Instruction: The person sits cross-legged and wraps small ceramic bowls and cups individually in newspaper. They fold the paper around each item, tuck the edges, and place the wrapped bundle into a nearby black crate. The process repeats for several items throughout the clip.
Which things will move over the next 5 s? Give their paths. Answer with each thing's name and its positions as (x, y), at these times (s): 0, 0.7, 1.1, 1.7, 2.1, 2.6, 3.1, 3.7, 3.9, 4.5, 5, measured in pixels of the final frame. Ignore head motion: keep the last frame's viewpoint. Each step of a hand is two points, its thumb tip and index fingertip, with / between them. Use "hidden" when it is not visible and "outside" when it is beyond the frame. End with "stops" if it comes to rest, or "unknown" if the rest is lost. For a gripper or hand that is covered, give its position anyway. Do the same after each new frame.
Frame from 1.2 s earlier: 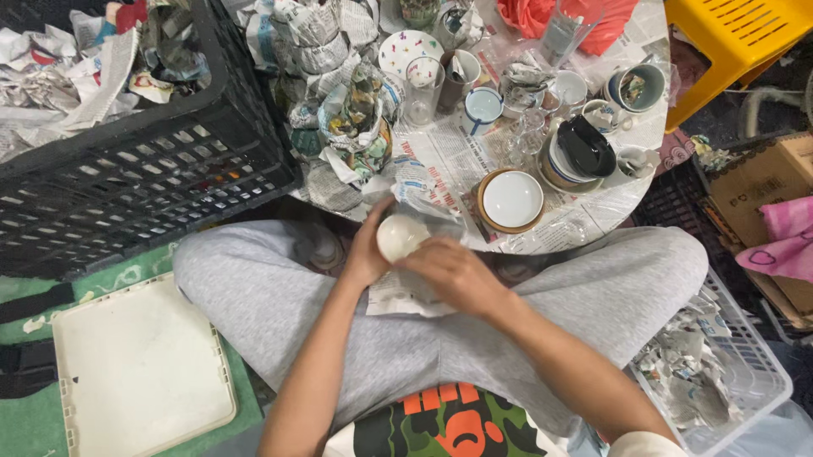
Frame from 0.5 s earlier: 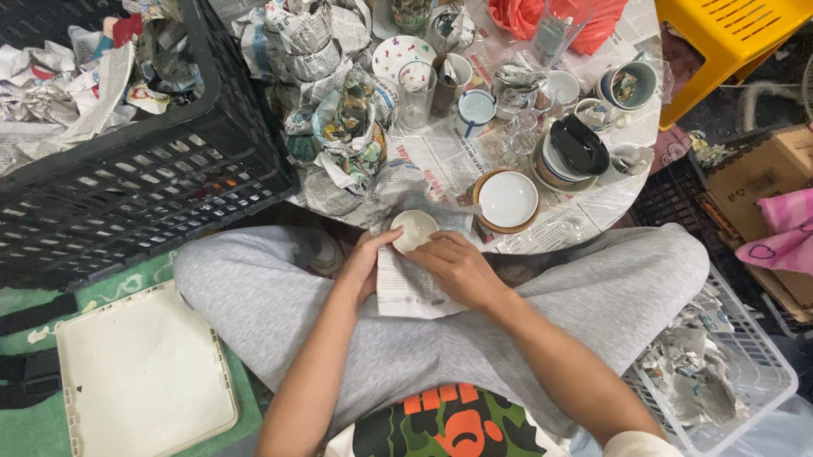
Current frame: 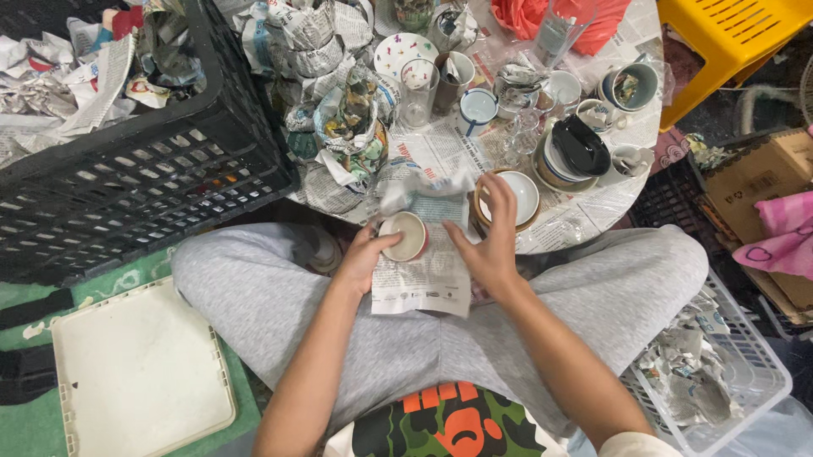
small ceramic cup with white interior: (403, 237) (417, 238) (423, 252) (419, 259) (408, 256) (411, 261) hidden hidden hidden hidden hidden
newspaper sheet: (427, 260) (430, 267) (432, 273) (423, 281) (428, 275) (422, 278) (420, 268) (429, 265) stops
left hand: (398, 236)/(396, 217) (394, 232)/(402, 211) (403, 244)/(420, 224) (421, 252)/(412, 228) (407, 242)/(406, 219) (412, 241)/(413, 220) (423, 243)/(419, 216) (418, 239)/(411, 230) (419, 239)/(414, 229) (421, 242)/(423, 221) (431, 250)/(433, 223)
right hand: (446, 225)/(481, 177) (449, 219)/(441, 222) (435, 248)/(437, 207) (437, 248)/(423, 219) (458, 216)/(443, 203) (435, 239)/(418, 224) (435, 238)/(430, 221) (444, 240)/(435, 217) (449, 240)/(440, 213) (436, 240)/(430, 222) (438, 250)/(431, 210)

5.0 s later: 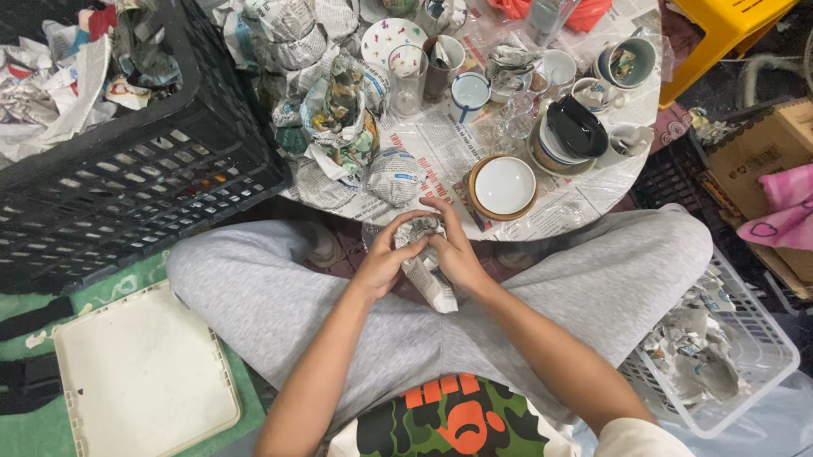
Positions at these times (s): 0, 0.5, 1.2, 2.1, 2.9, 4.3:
newspaper sheet: (424, 256) (419, 259) (401, 249) (409, 240) (413, 230) (423, 243)
left hand: (425, 242)/(427, 215) (429, 254)/(425, 215) (410, 245)/(406, 213) (411, 231)/(411, 210) (384, 217)/(413, 211) (391, 217)/(407, 222)
right hand: (433, 242)/(425, 201) (420, 230)/(418, 209) (418, 274)/(407, 261) (419, 244)/(424, 223) (394, 256)/(405, 245) (438, 215)/(436, 234)

